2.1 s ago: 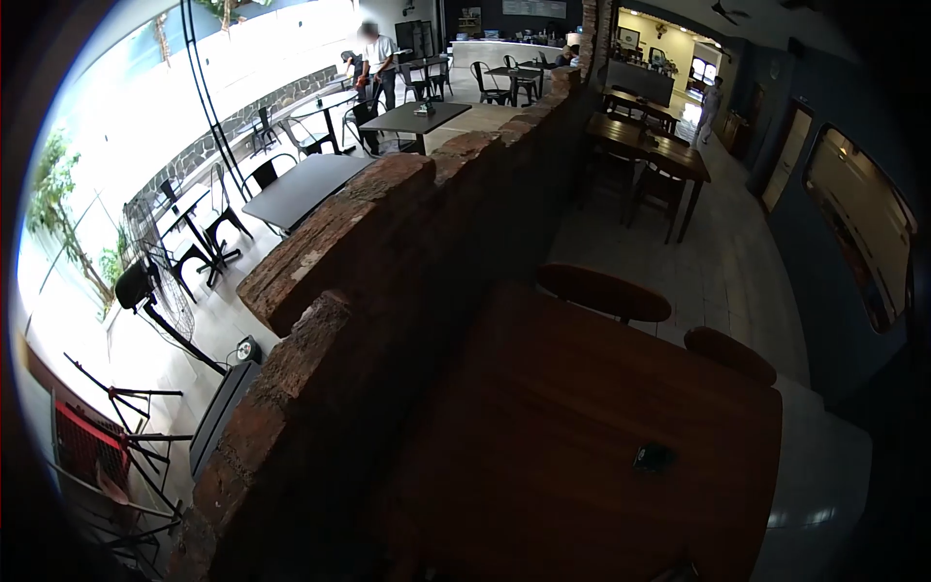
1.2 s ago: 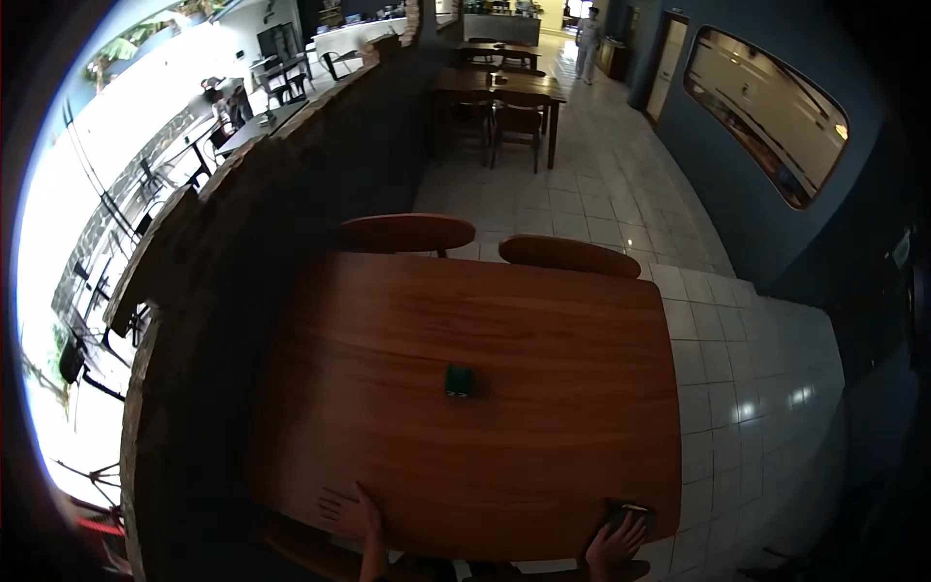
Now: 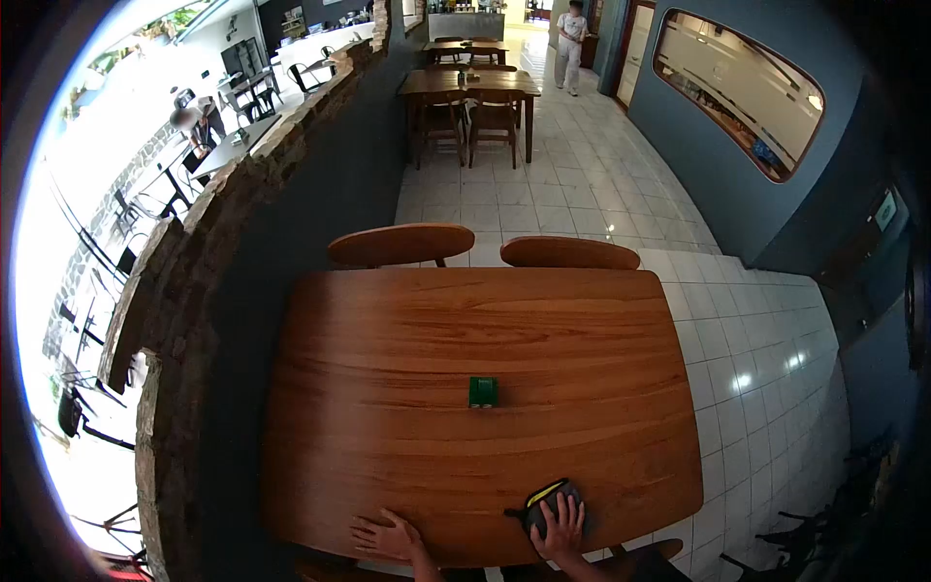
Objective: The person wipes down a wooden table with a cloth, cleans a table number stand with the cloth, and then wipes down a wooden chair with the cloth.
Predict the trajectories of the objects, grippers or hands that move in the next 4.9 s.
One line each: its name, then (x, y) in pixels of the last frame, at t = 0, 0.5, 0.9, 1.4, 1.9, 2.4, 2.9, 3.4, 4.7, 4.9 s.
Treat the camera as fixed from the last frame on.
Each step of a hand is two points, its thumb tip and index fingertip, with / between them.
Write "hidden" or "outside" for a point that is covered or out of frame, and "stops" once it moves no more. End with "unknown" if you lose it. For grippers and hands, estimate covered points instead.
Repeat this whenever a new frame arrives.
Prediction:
grey and yellow cloth: (554, 515) (461, 494) (466, 489) (470, 478) (512, 482) (422, 484) (576, 456) (500, 493) (423, 508) (536, 491)
left hand: (382, 509)/(350, 520) (401, 499)/(393, 486) (450, 469)/(451, 472) (380, 450)/(374, 437) (388, 456)/(377, 436) (446, 485)/(431, 456) (602, 453)/(589, 426) (514, 485)/(492, 462) (296, 483)/(306, 475) (322, 469)/(326, 468)
right hand: (534, 525)/(543, 503) (468, 484)/(471, 474) (485, 467)/(466, 463) (446, 474)/(472, 450) (496, 470)/(530, 459) (558, 486)/(580, 478) (630, 482)/(650, 483) (630, 481)/(648, 485) (387, 528)/(392, 502) (497, 487)/(521, 466)

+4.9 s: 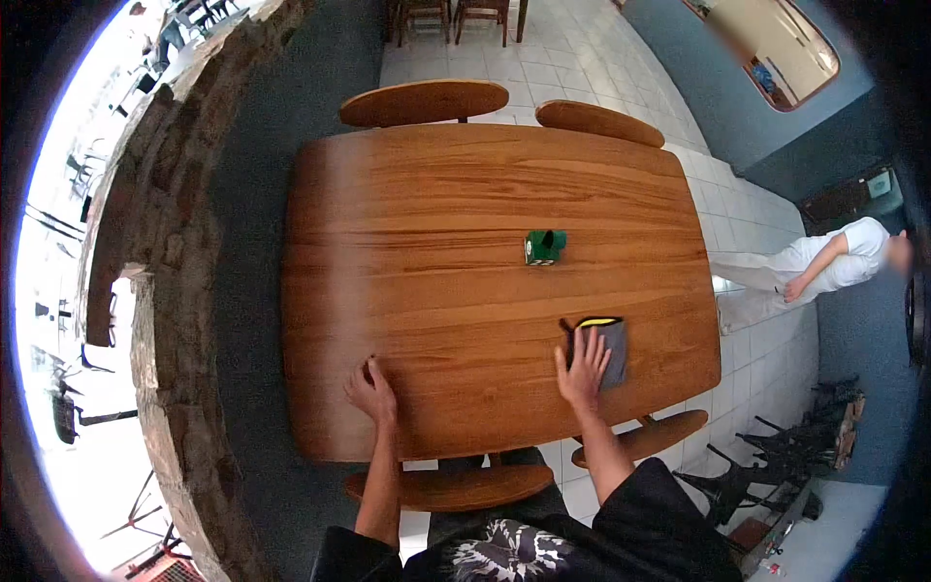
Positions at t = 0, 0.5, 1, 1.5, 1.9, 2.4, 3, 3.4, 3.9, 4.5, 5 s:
grey and yellow cloth: (598, 352) (519, 370) (670, 339) (704, 305) (703, 318) (631, 316) (630, 280) (537, 379) (543, 399) (585, 379) (579, 384)
left hand: (368, 360)/(368, 359) (390, 347)/(365, 358) (383, 351)/(361, 360) (362, 368)/(347, 381) (545, 279)/(498, 282) (535, 277)/(485, 267) (408, 361)/(366, 382) (414, 359)/(374, 376) (430, 352)/(378, 365) (563, 270)/(517, 228) (557, 257)/(531, 218)
right hand: (559, 351)/(580, 327) (496, 364)/(507, 337) (665, 321)/(681, 315) (695, 294)/(705, 280) (695, 306)/(704, 292) (610, 325)/(606, 300) (611, 268)/(622, 246) (509, 381)/(515, 351) (505, 407)/(520, 373) (561, 376)/(587, 356) (576, 379)/(582, 363)

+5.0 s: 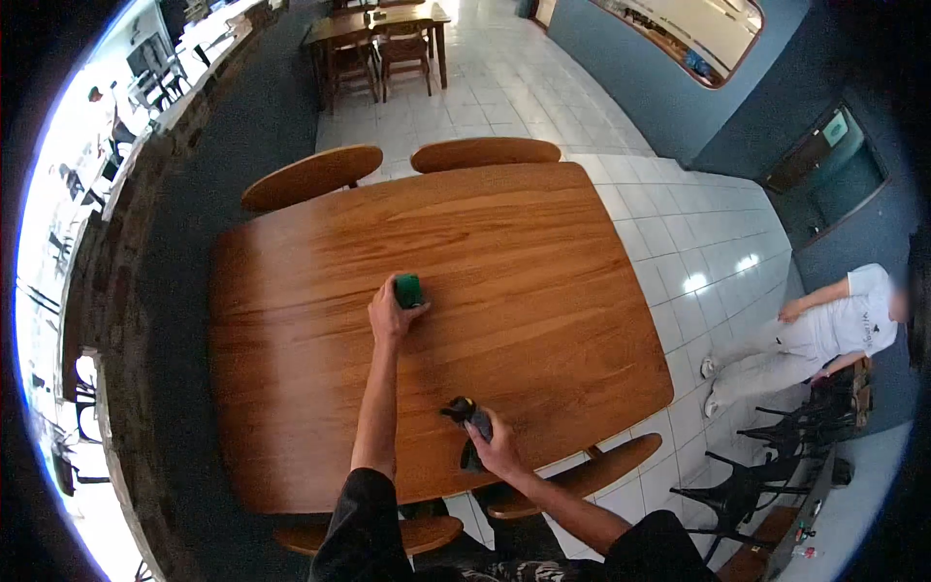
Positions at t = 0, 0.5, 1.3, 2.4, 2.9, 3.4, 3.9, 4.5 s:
grey and yellow cloth: (474, 431) (396, 511) outside outside outside outside outside outside
green table number stand: (409, 291) (350, 452) (220, 572) (229, 533) (203, 551) (250, 564) (214, 557) outside
left hand: (429, 304)/(397, 271) (400, 461)/(396, 442) outside/(204, 532) (200, 556)/(240, 493) outside/(212, 507) outside/(237, 496) outside/(225, 499) outside/(191, 530)
right hand: (468, 426)/(477, 408) (406, 544)/(385, 508) outside/(232, 573) outside outside outside outside outside

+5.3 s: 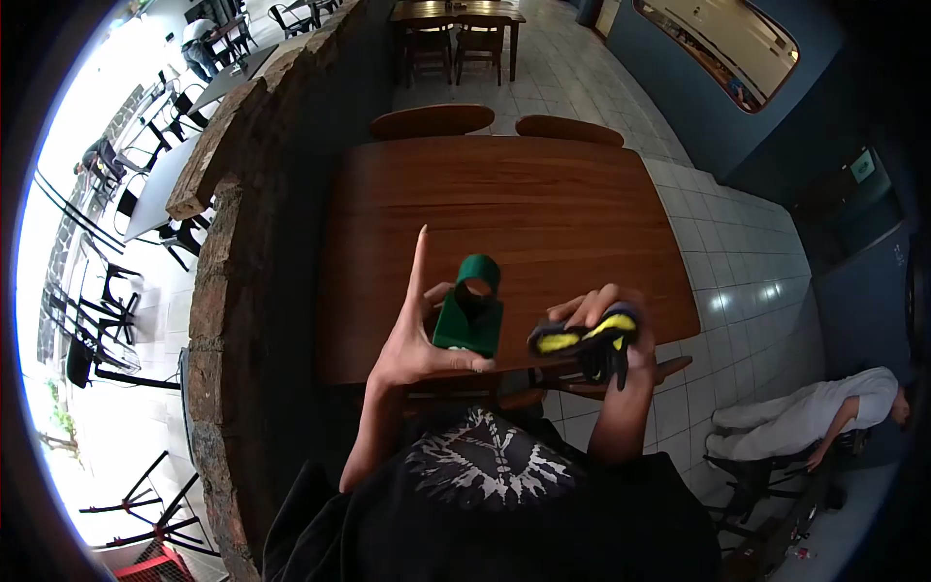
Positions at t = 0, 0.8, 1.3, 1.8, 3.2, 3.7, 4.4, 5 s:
grey and yellow cloth: (588, 339) (495, 349) (474, 386) (493, 312) (658, 282) (656, 275) (659, 253) (682, 266)
green table number stand: (470, 313) (478, 299) (457, 302) (447, 273) (629, 281) (608, 270) (650, 260) (637, 271)
left hand: (491, 369)/(425, 234) (478, 306)/(432, 267) (484, 312)/(412, 272) (433, 293)/(469, 275) (640, 309)/(614, 256) (616, 289)/(605, 267) (657, 271)/(623, 246) (647, 284)/(622, 265)
right hand: (616, 350)/(582, 343) (505, 368)/(496, 329) (492, 393)/(469, 366) (509, 338)/(490, 292) (695, 273)/(653, 246) (682, 287)/(649, 251) (670, 249)/(647, 246) (682, 278)/(681, 250)

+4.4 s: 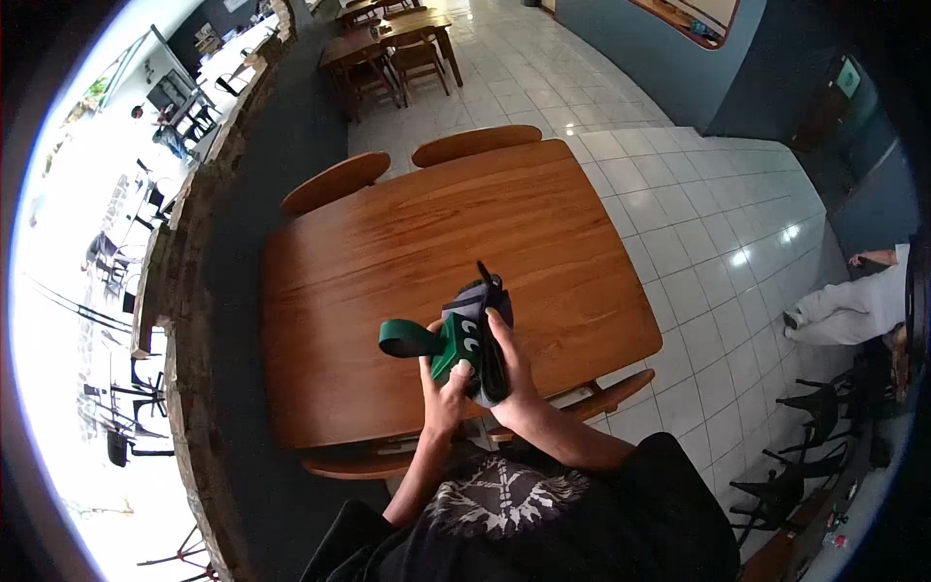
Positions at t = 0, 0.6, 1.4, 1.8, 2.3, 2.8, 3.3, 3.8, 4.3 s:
grey and yellow cloth: (483, 323) (480, 355) (537, 352) (516, 371) (483, 349) (440, 387) (581, 327) (613, 315) (594, 213)
green table number stand: (448, 346) (444, 357) (373, 389) (360, 388) (339, 358) (350, 372) (407, 303) (411, 281) (411, 281)
left hand: (460, 359)/(438, 323) (463, 370)/(451, 340) (374, 387)/(363, 377) (362, 387)/(352, 373) (345, 362)/(336, 346) (358, 374)/(348, 362) (418, 314)/(400, 294) (419, 306)/(377, 287) (404, 316)/(380, 314)
right hand: (498, 314)/(467, 317) (475, 374)/(482, 330) (554, 332)/(571, 315) (530, 363)/(542, 356) (469, 384)/(482, 369) (412, 400)/(414, 372) (562, 307)/(585, 296) (593, 311)/(606, 290) (574, 211)/(579, 192)

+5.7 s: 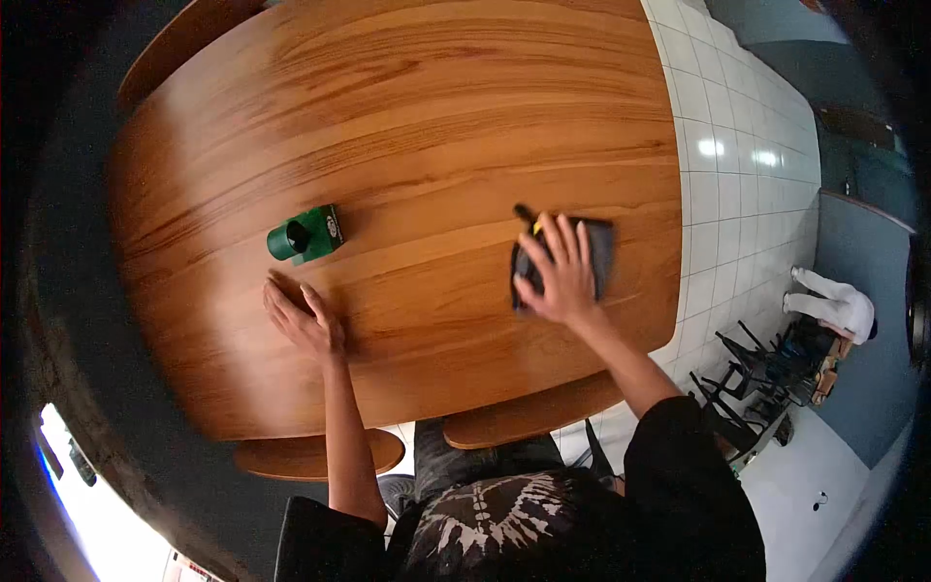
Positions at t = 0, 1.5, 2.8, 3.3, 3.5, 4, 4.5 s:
grey and yellow cloth: (561, 265) (515, 340) (145, 282) (161, 187) (164, 184) (146, 225) (177, 372)
left hand: (304, 285)/(269, 278) (303, 288)/(266, 278) (149, 244)/(127, 237) (170, 142)/(151, 137) (177, 140)/(160, 130) (150, 185)/(137, 177) (169, 337)/(153, 330)
right hand: (521, 274)/(524, 233) (479, 311)/(518, 289) unknown

